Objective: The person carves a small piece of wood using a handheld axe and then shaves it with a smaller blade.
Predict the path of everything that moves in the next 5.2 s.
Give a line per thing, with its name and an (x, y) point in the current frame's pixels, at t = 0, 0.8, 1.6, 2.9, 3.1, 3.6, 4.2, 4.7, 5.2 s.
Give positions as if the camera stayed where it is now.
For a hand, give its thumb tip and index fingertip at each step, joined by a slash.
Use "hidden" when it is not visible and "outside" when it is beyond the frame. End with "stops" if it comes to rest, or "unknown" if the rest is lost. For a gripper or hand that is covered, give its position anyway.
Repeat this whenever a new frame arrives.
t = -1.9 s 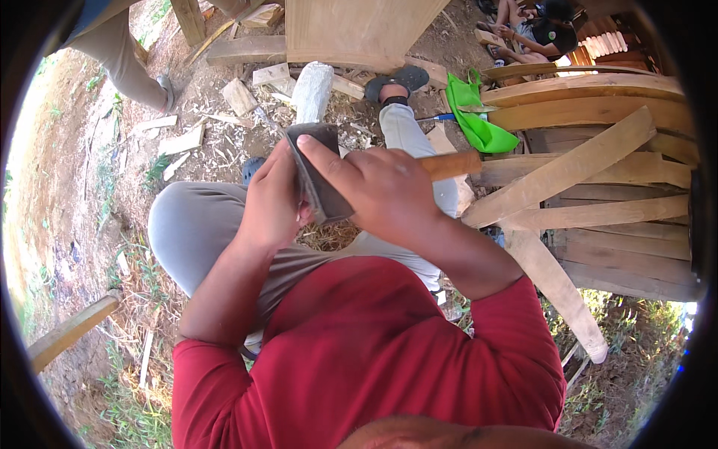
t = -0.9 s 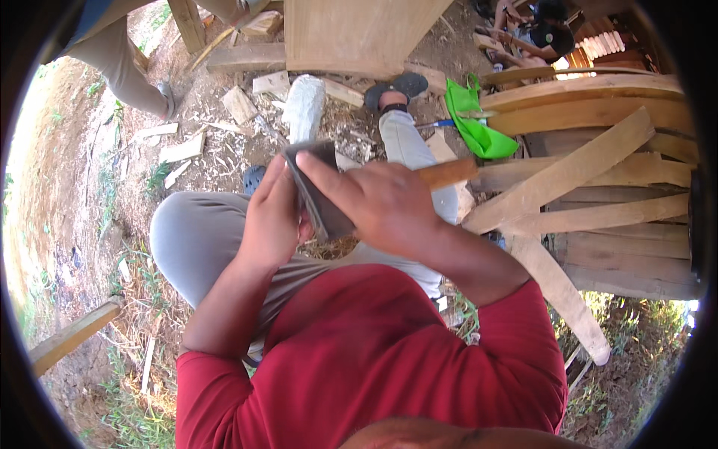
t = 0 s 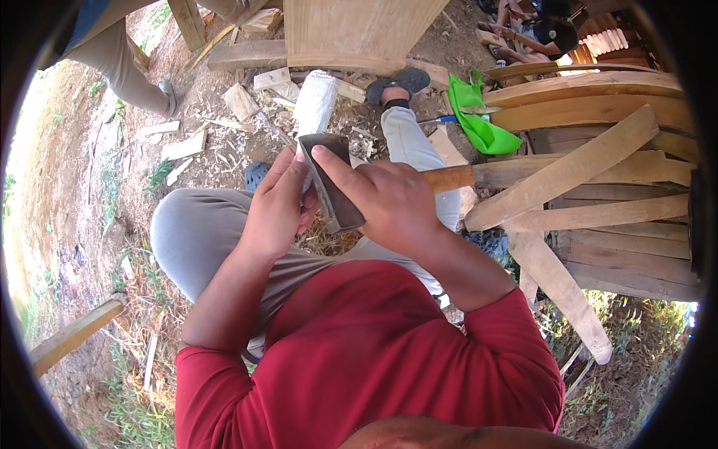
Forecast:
hand axe with wooden handle: (353, 185) (341, 178) (403, 169) (349, 157) (338, 146) (333, 139) (330, 151) (331, 150) (336, 143)
pale carved wood piece: (311, 126) (295, 118) (320, 143) (302, 131) (305, 136) (308, 135) stops
left hand: (299, 156)/(319, 154) (313, 179)/(320, 152) (317, 159)/(329, 157) (310, 137)/(302, 130) (307, 136)/(299, 131) (303, 139)/(302, 133) stops
right hand: (349, 199)/(320, 150) (338, 187)/(309, 140) (381, 167)/(384, 133) (349, 175)/(355, 171) (338, 163)/(342, 159) (336, 159)/(341, 157) (332, 167)/(338, 166) (332, 166)/(337, 166) (335, 161)/(339, 162)

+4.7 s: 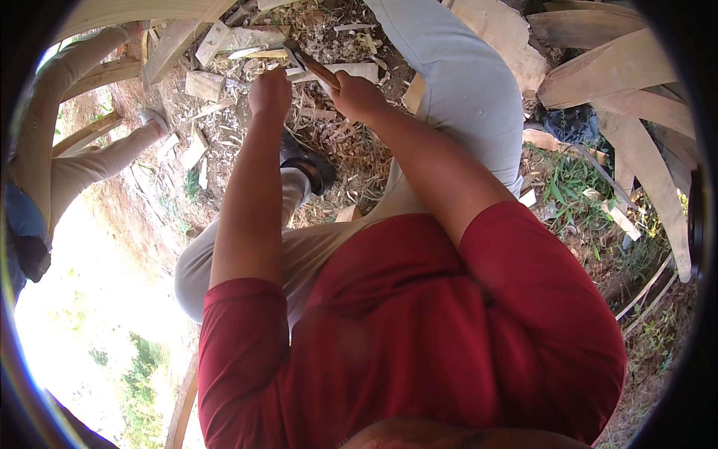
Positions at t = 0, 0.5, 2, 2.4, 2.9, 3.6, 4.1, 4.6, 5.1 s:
hand axe with wooden handle: (321, 73) (321, 63) (317, 78) (313, 74) (311, 80) (297, 75) (301, 76) (291, 74) (309, 77)
pale carved wood piece: (292, 72) (292, 71) (285, 78) (283, 77) (277, 78) stops
left hand: (283, 78)/(283, 78) (286, 79)/(282, 76) (276, 85)/(278, 84) (277, 86)/(276, 84) (276, 80)/(268, 76) stops
right hand: (333, 91)/(341, 85) (332, 86)/(339, 80) (329, 99)/(336, 92) (326, 95)/(334, 88) (327, 100)/(334, 91) (313, 96)/(321, 89) (318, 95)/(327, 88) (312, 98)/(320, 90) (323, 96)/(329, 89)

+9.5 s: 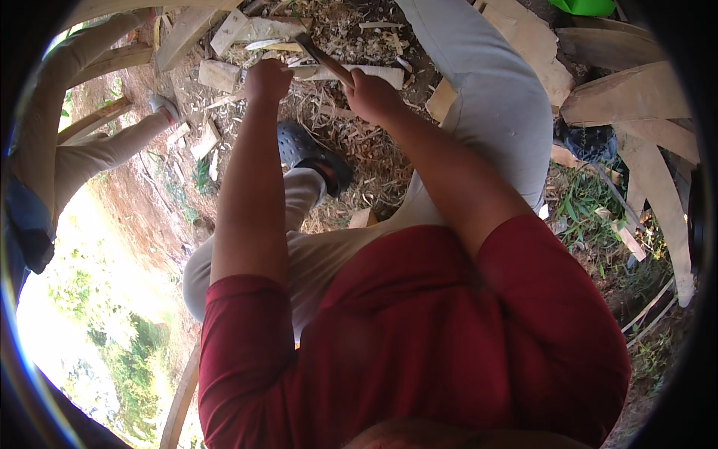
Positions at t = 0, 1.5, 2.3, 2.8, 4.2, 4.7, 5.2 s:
hand axe with wooden handle: (334, 67) (324, 62) (335, 76) (333, 73) (369, 17) (411, 12) (254, 31)
pale carved wood piece: (297, 72) (297, 72) (296, 73) (296, 74) (228, 141) (245, 174) (235, 244)
left hand: (293, 70)/(285, 68) (292, 72)/(274, 74) (290, 70)/(274, 79) (289, 72)/(275, 81) (203, 193)/(184, 177) (237, 226)/(228, 187) (224, 272)/(274, 249)
right hand: (350, 90)/(355, 82) (342, 89)/(349, 80) (351, 99)/(357, 91) (349, 96)/(357, 88) (327, 63)/(328, 52) (334, 124)/(360, 59) (266, 235)/(268, 139)

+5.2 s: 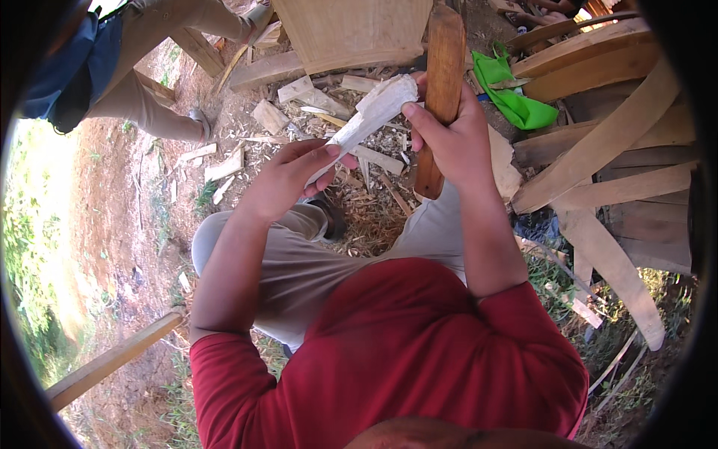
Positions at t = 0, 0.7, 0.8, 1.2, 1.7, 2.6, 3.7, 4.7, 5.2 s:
hand axe with wooden handle: (445, 62) (451, 74) (449, 74) (450, 79) (457, 76) (421, 84) (385, 152) (368, 151) (358, 148)
pale carved wood piece: (361, 126) (360, 122) (358, 123) (358, 128) (375, 124) (371, 160) (336, 136) (342, 139) (340, 141)
left hand: (334, 144)/(351, 165) (335, 137)/(334, 125) (332, 133)/(332, 124) (304, 114)/(312, 112) (340, 142)/(354, 155) (362, 155)/(368, 150) (334, 137)/(318, 137) (347, 147)/(341, 151) (345, 153)/(344, 152)
right hand: (406, 105)/(419, 84) (411, 104)/(425, 88) (409, 105)/(424, 88) (411, 110)/(425, 90) (419, 109)/(430, 86) (402, 150)/(399, 107) (373, 135)/(376, 139) (362, 145)/(367, 145) (358, 150)/(363, 149)

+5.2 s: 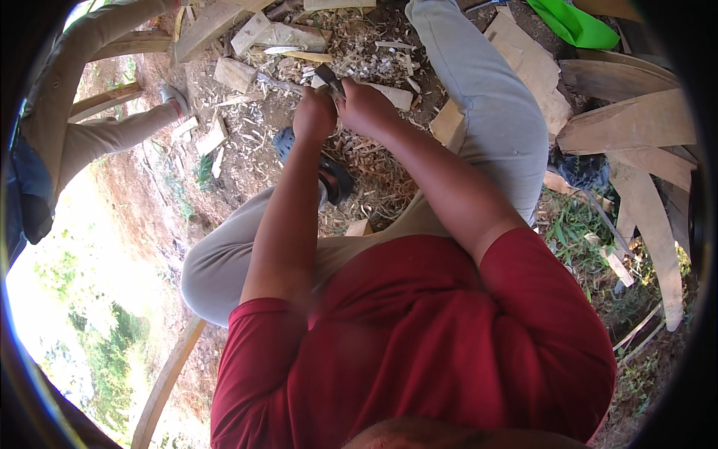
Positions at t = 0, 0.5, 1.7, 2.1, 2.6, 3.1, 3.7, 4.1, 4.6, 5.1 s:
hand axe with wooden handle: (342, 93) (338, 91) (350, 81) (335, 89) (341, 88) (339, 84) (348, 74) (360, 84) (349, 85) (354, 90)
left hand: (330, 100)/(328, 96) (326, 96)/(323, 94) (327, 89)/(314, 89) (315, 94)/(305, 92) (321, 94)/(310, 91) (320, 88)/(307, 87) (316, 89)/(305, 89) (325, 89)/(325, 88) (322, 93)/(318, 92) (323, 94)/(320, 94)
right hand: (341, 98)/(350, 92) (342, 99)/(346, 92) (351, 93)/(354, 89) (337, 95)/(342, 89) (348, 99)/(348, 91) (348, 93)/(348, 86) (348, 81)/(351, 77) (347, 81)/(352, 81) (341, 84)/(346, 84) (349, 84)/(349, 86)

